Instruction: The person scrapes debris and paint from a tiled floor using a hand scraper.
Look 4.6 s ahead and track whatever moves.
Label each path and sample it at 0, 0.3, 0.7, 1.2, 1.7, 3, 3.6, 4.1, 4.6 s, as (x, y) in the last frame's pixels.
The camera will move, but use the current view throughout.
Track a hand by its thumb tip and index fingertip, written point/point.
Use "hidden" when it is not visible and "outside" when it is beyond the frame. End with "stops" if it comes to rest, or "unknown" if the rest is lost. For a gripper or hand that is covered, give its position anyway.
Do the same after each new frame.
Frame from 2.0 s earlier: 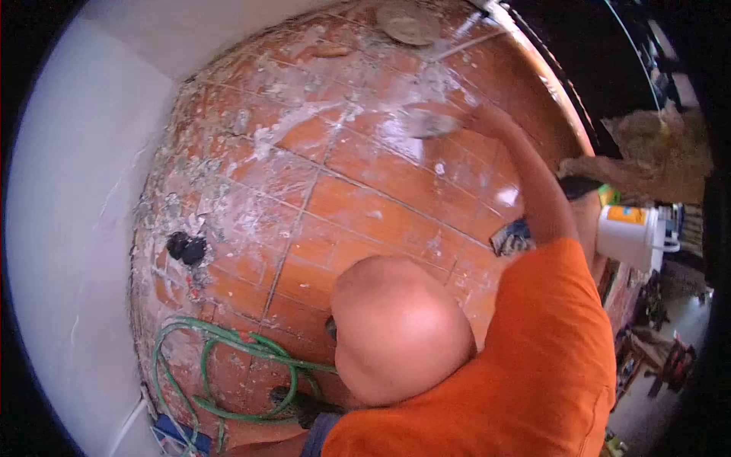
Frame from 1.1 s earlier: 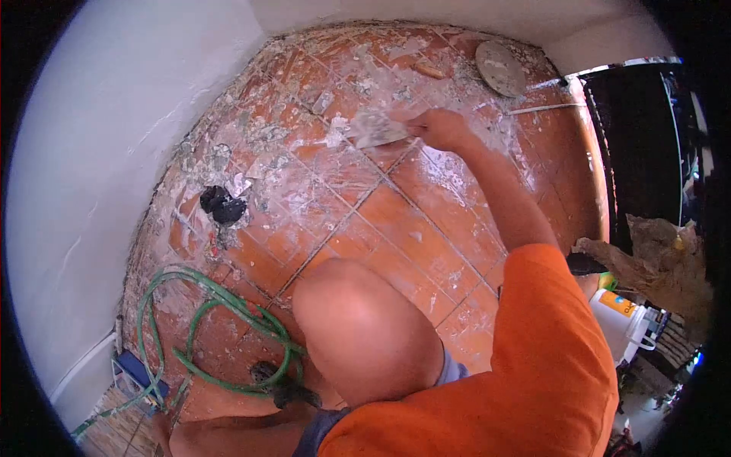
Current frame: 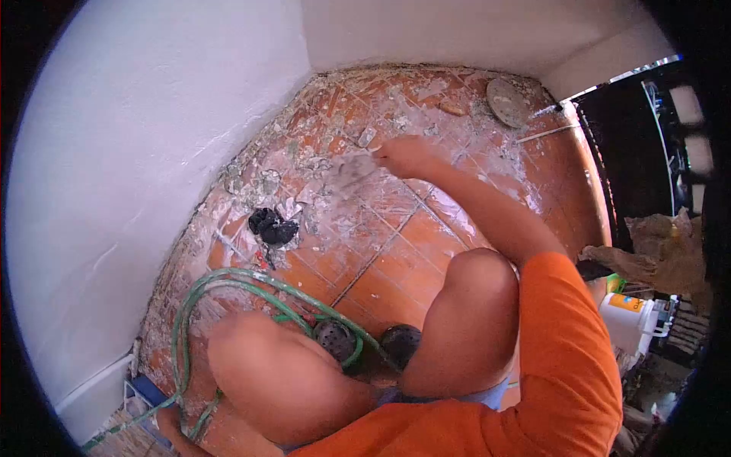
metal hand scraper: (359, 169) (535, 185) (553, 205) (541, 175) (518, 171) (509, 170) (498, 159) (512, 148) (541, 162)
left hand: (176, 407)/(169, 413) (151, 364)/(145, 364) (139, 339)/(131, 318) (204, 338)/(188, 308) (205, 296)/(200, 275) (216, 251)/(209, 227) (217, 260)/(211, 239) (217, 254)/(210, 235) (196, 295)/(192, 266)
right hand: (387, 162)/(394, 158) (548, 192)/(551, 188) (564, 213)/(566, 214) (548, 176)/(550, 177) (541, 178)/(543, 177) (526, 182)/(524, 182) (511, 172)/(509, 174) (529, 160)/(528, 161) (550, 167)/(550, 164)

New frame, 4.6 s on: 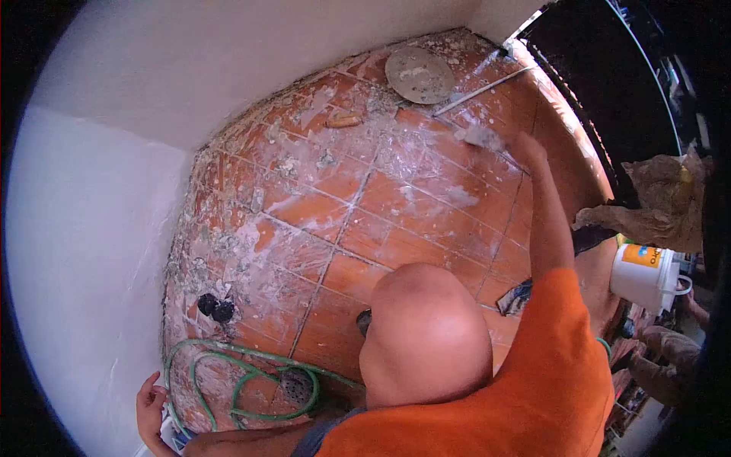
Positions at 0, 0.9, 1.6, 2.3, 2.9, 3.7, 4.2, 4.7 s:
metal hand scraper: (485, 138) (399, 144) (329, 173) (346, 156) (264, 201) (349, 187) (318, 236) (278, 228)
left hand: (164, 393)/(157, 373) (170, 394)/(163, 375) (171, 402)/(163, 383) (174, 415)/(163, 394) (177, 431)/(165, 412) (173, 418)/(163, 399) (173, 422)/(163, 400) (166, 414)/(155, 391)
right hand: (499, 142)/(500, 135) (428, 144)/(417, 133) (360, 162)/(358, 156) (371, 144)/(378, 141) (292, 182)/(294, 177) (362, 180)/(365, 177) (350, 243)/(335, 224) (294, 226)/(300, 215)

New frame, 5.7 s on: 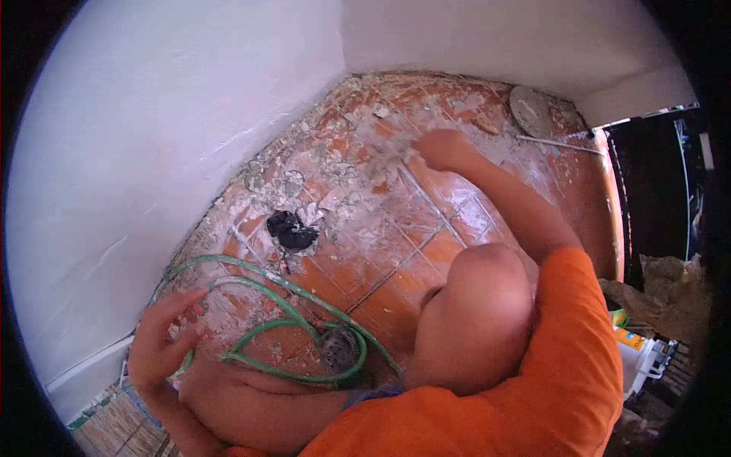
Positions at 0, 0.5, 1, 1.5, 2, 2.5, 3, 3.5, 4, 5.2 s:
metal hand scraper: (394, 152) (417, 155) (474, 168) (552, 175) (541, 151) (504, 114) (538, 158) (505, 122) (489, 101) (438, 91)
round gray plate: (531, 112) (531, 112) (531, 112) (531, 112) (531, 112) (519, 105) (512, 107) stops
thin white rod: (561, 144) (561, 144) (561, 144) (561, 144) (561, 144) (547, 125) (541, 122) stops
small wooden brush: (487, 126) (487, 126) (487, 126) (487, 126) (487, 126) (487, 126) (487, 126) (469, 123) (464, 131) (464, 131)
left hand: (203, 330)/(204, 289) (202, 338)/(200, 296) (242, 288)/(244, 247) (265, 252)/(267, 222) (287, 252)/(291, 223) (286, 262)/(291, 232) (266, 292)/(269, 258) (258, 312)/(261, 277) (237, 371)/(234, 328) (243, 437)/(227, 400)
right hand: (426, 152)/(422, 148) (450, 158)/(448, 153) (496, 193)/(494, 186) (560, 189)/(560, 185) (552, 170)/(550, 164) (522, 135)/(522, 135) (546, 173)/(548, 174) (519, 137)/(518, 136) (507, 113)/(511, 111) (462, 95)/(457, 84)

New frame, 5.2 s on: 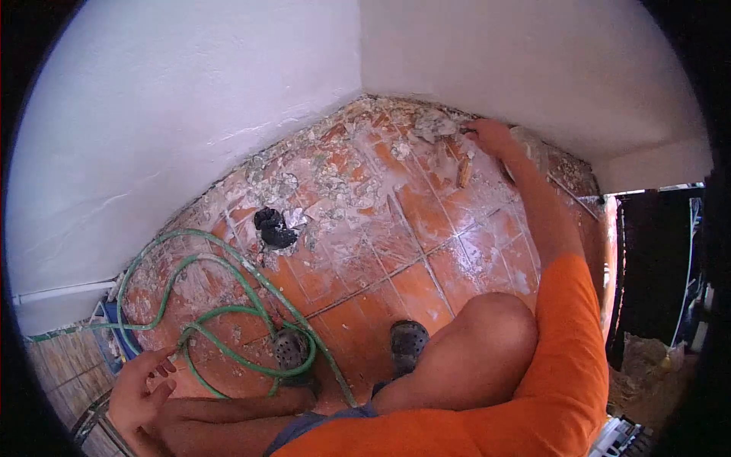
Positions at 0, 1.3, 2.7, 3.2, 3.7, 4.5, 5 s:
metal hand scraper: (445, 127) (438, 128) (355, 133) (383, 159) (402, 162) (232, 182) (117, 325)
left hand: (169, 389)/(166, 353) (155, 329)/(165, 290) (160, 323)/(170, 284) (155, 334)/(161, 293) (154, 337)/(158, 300) (167, 439)/(165, 421) unknown
right hand: (468, 135)/(466, 124) (454, 133)/(452, 122) (386, 149)/(387, 137) (409, 181)/(400, 164) (424, 185)/(418, 163) (257, 172)/(248, 160) (126, 298)/(123, 280)

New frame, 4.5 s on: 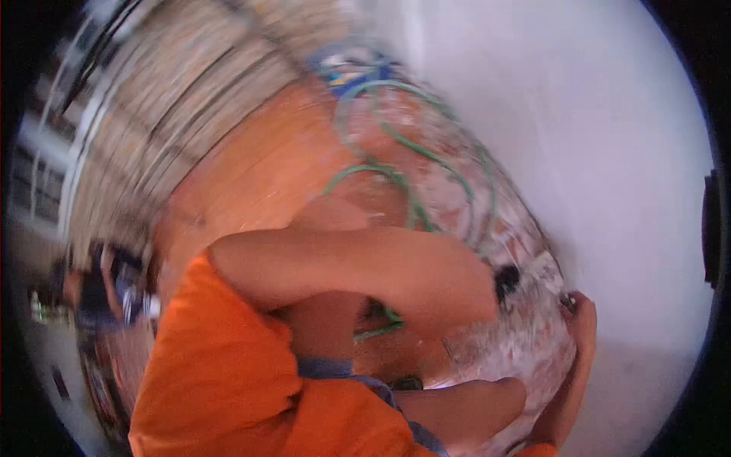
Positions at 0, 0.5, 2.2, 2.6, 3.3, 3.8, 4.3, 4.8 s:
metal hand scraper: (555, 283) (505, 224) hidden hidden hidden hidden hidden hidden
right hand: (561, 309)/(568, 298) (537, 262)/(541, 247) unknown

